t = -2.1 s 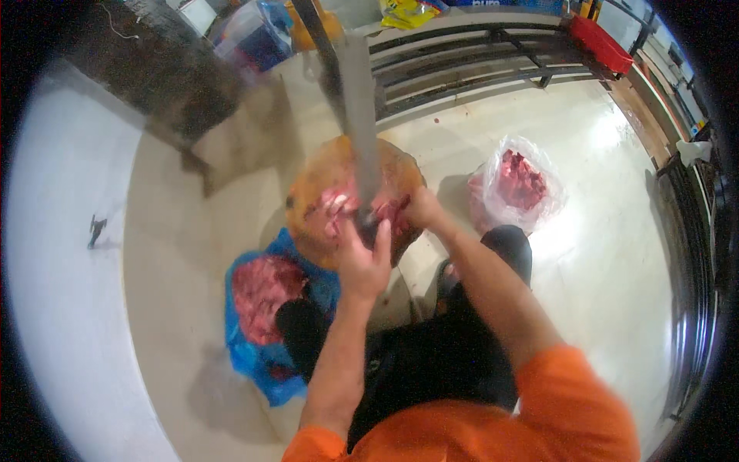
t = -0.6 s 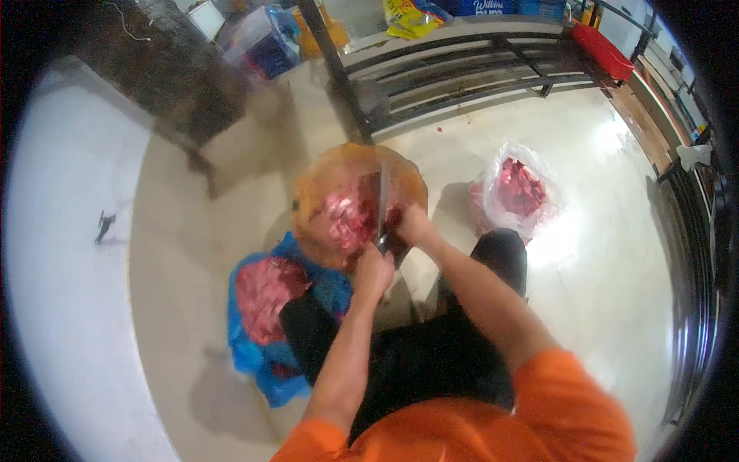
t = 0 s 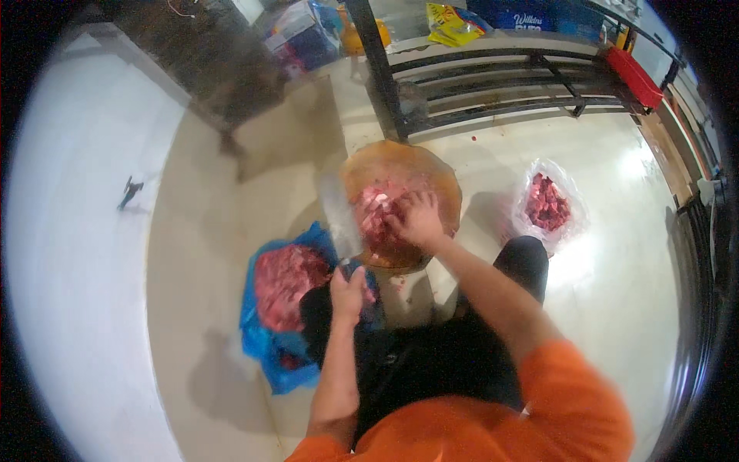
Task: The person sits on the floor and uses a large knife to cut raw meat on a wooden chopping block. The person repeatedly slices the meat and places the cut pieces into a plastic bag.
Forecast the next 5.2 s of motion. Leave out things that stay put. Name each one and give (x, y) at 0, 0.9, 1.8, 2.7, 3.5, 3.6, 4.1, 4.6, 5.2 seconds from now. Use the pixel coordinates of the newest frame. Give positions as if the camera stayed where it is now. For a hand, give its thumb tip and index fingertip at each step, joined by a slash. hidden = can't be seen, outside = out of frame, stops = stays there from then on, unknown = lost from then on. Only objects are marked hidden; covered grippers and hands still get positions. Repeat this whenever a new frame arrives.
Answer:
large cleaver with black handle: (342, 229) (401, 210) (401, 220) (361, 215) (376, 239) (399, 233) (343, 255) (385, 257) (512, 195)
handful of chopped raw meat: (385, 213) (401, 208) (392, 209) (392, 209) (392, 209) (392, 209) (387, 206) (389, 201) (536, 140)
left hand: (367, 267)/(364, 265) (406, 256)/(393, 245) (410, 262)/(398, 258) (379, 257)/(374, 256) (389, 287)/(384, 282) (401, 286)/(394, 279) (360, 286)/(358, 287) (400, 288)/(400, 285) (507, 235)/(501, 229)
right hand: (399, 212)/(402, 196) (432, 213)/(438, 209) (435, 213)/(432, 204) (424, 203)/(420, 191) (422, 150)/(420, 153) (438, 156)/(434, 157) (389, 215)/(406, 187) (373, 216)/(388, 194) (528, 138)/(539, 140)

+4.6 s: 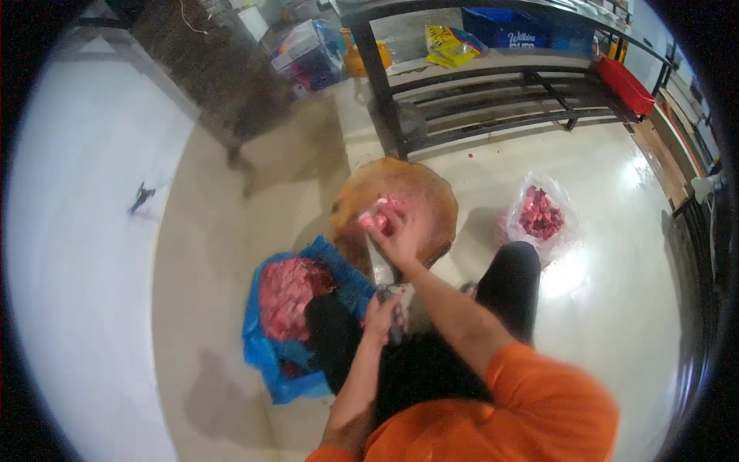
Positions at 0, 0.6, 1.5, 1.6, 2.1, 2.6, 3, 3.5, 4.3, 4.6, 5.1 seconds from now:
large cleaver with black handle: (381, 268) (495, 204) (326, 243) (331, 247) (398, 239) (527, 187) (362, 239) (363, 260) (373, 266) (370, 267) (367, 269)
handful of chopped raw meat: (383, 216) (517, 152) hidden hidden hidden hidden hidden hidden hidden hidden hidden
small scraps of raw meat: hidden (387, 211) (387, 211) (388, 208) (397, 194) hidden hidden hidden hidden hidden hidden
left hand: (396, 297)/(396, 294) (493, 240)/(487, 235) (341, 275)/(337, 277) (342, 279)/(340, 281) (412, 261)/(409, 260) (519, 227)/(512, 228) (371, 277)/(367, 276) (378, 297)/(375, 298) (379, 296)/(383, 298) (383, 291)/(372, 291) (379, 287)/(385, 289)
right hand: (368, 230)/(382, 209) (509, 151)/(519, 152) (421, 194)/(415, 187) (403, 202)/(402, 192) (401, 189)/(403, 187) (566, 163)/(566, 164) (500, 161)/(500, 159) (403, 262)/(404, 260) (571, 206)/(573, 201) (580, 356)/(584, 351) (591, 380)/(596, 375)

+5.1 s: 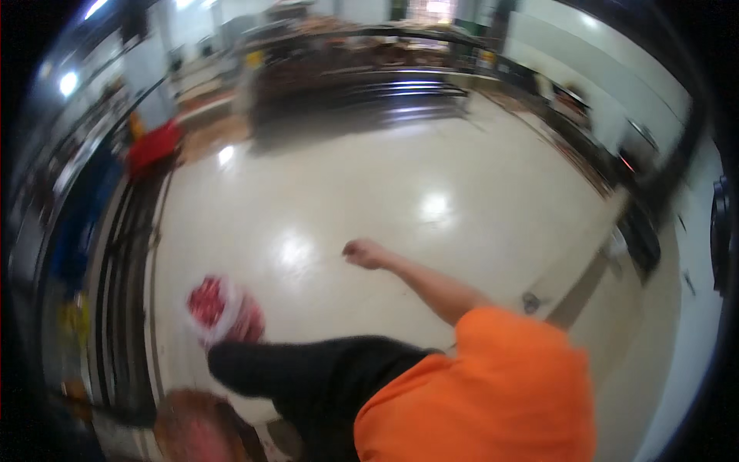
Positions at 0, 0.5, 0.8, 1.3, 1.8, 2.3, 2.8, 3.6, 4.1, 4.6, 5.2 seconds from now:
left hand: outside/(268, 458) outside outside outside outside outside outside outside outside outside unknown
right hand: (350, 259)/(348, 253) (199, 312)/(193, 309) (156, 414)/(152, 413) outside outside outside outside outside outside (211, 455)/(204, 459) (211, 452)/(203, 456)

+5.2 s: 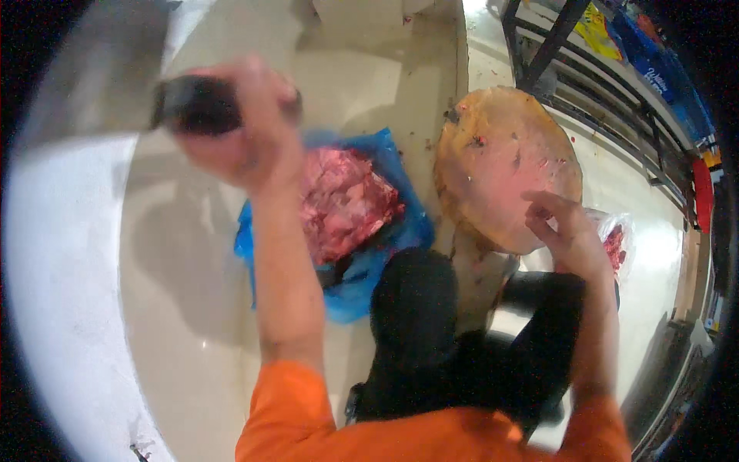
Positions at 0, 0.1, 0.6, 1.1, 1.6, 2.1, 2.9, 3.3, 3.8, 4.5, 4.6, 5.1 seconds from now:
large cleaver with black handle: (98, 81) (138, 172) (356, 210) (136, 169) (347, 190) (296, 149) (142, 46) (349, 207) (151, 102) (346, 202) (330, 160) (348, 210)
left hand: (275, 90)/(250, 85) (322, 170)/(298, 159) (358, 252)/(352, 247) (315, 171)/(299, 163) (356, 226)/(347, 224) (345, 193)/(333, 187) (287, 98)/(267, 103) (354, 247)/(348, 245) (281, 142)/(256, 139) (351, 242)/(346, 237) (340, 208)/(324, 199) (351, 241)/(340, 233)
right hand: (538, 221)/(533, 199) (537, 221)/(532, 199) (547, 226)/(543, 203) (541, 219)/(536, 198) (537, 212)/(532, 189) (531, 218)/(525, 196) (537, 223)/(532, 200) (543, 221)/(536, 196) (535, 222)/(529, 198) (547, 235)/(542, 211) (545, 231)/(540, 208) (540, 228)/(533, 204)

